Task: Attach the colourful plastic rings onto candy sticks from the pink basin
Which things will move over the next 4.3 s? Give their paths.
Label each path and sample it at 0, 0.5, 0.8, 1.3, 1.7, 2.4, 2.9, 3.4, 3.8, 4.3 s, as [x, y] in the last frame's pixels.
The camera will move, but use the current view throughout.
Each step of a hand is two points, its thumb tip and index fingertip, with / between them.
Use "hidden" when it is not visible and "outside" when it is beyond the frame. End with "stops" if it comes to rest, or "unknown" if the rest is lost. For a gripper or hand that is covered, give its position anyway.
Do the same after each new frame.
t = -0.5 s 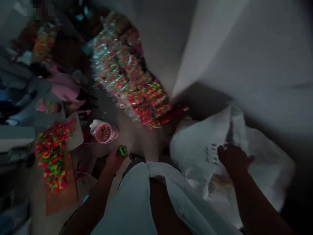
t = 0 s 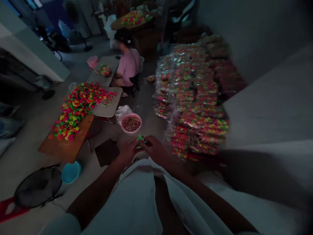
green plastic ring: [141, 140] [93, 113] [88, 96] [76, 84] [70, 92] [84, 107] [93, 111] [87, 120] [83, 125] [84, 125]
left hand: [140, 139]/[143, 139] [109, 125]/[111, 127] [98, 111]/[100, 113] [93, 101]/[94, 102] [84, 105]/[85, 107] [90, 114]/[91, 117] [96, 114]/[97, 116] [94, 122]/[94, 122] [92, 126]/[92, 126] [93, 126]/[93, 126]
right hand: [141, 143]/[140, 142] [110, 131]/[109, 129] [104, 112]/[103, 110] [95, 100]/[94, 101] [94, 102]/[95, 104] [104, 108]/[105, 107] [103, 108]/[103, 108] [95, 119]/[96, 119] [91, 124]/[92, 124] [92, 124]/[93, 124]

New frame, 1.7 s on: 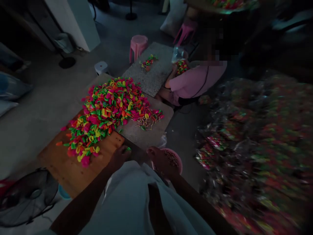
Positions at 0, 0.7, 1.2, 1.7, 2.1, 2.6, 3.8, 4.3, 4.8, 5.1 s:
green plastic ring: [128, 151] [120, 137] [127, 139] [122, 162] [116, 169] [118, 169] [127, 162] [155, 139] [158, 119] [158, 119]
striped candy stick: hidden hidden hidden [127, 159] [121, 166] [123, 166] [130, 160] hidden hidden hidden
left hand: [130, 151]/[130, 152] [120, 138]/[119, 141] [128, 138]/[127, 140] [126, 160]/[125, 158] [120, 165]/[120, 163] [122, 166]/[121, 164] [127, 159]/[128, 158] [138, 150]/[137, 145] unknown
right hand: [149, 150]/[147, 152] [139, 128]/[140, 124] [138, 129]/[138, 128] [129, 159]/[130, 158] [121, 167]/[123, 165] [122, 167]/[124, 166] [130, 160]/[131, 159] [156, 142]/[155, 141] [160, 122]/[160, 120] [150, 130]/[149, 127]

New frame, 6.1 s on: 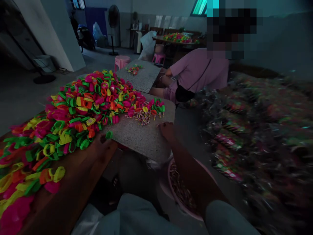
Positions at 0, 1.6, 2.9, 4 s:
green plastic ring: [109, 135] [109, 163] [111, 161] [114, 173]
striped candy stick: hidden [154, 128] [116, 163] [121, 166]
left hand: [111, 138]/[108, 137] [110, 165]/[110, 163] [112, 165]/[114, 167] [114, 167]/[113, 175]
right hand: [163, 123]/[164, 125] [151, 128]/[151, 129] [113, 171]/[109, 166] [120, 172]/[113, 172]

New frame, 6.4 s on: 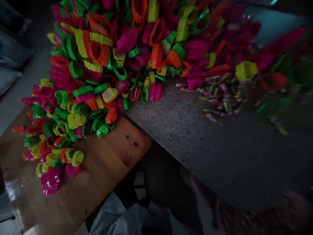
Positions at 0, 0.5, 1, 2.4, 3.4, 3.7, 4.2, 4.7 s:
pink plastic ring: hidden hidden hidden hidden [155, 203] [155, 227] [150, 196] [164, 221]
striped candy stick: hidden hidden hidden [180, 139] [181, 224] outside outside [166, 206]

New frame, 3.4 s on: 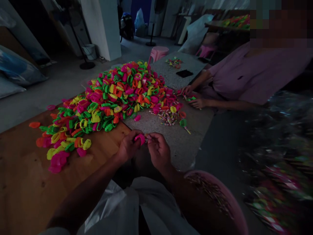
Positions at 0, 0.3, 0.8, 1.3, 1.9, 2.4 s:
pink plastic ring: [140, 139] [140, 143] [138, 139] [143, 139] [138, 143] [131, 143]
striped candy stick: [148, 138] [149, 142] [147, 137] [144, 133] [141, 138] [140, 144]
left hand: [142, 139]/[143, 136] [140, 144]/[146, 139] [137, 134]/[141, 143] [138, 142]/[141, 132] [136, 150]/[137, 140] [134, 147]/[132, 140]
right hand: [149, 139]/[148, 136] [150, 144]/[150, 141] [147, 140]/[147, 135] [145, 134]/[145, 133] [141, 139]/[141, 137] [139, 144]/[139, 142]

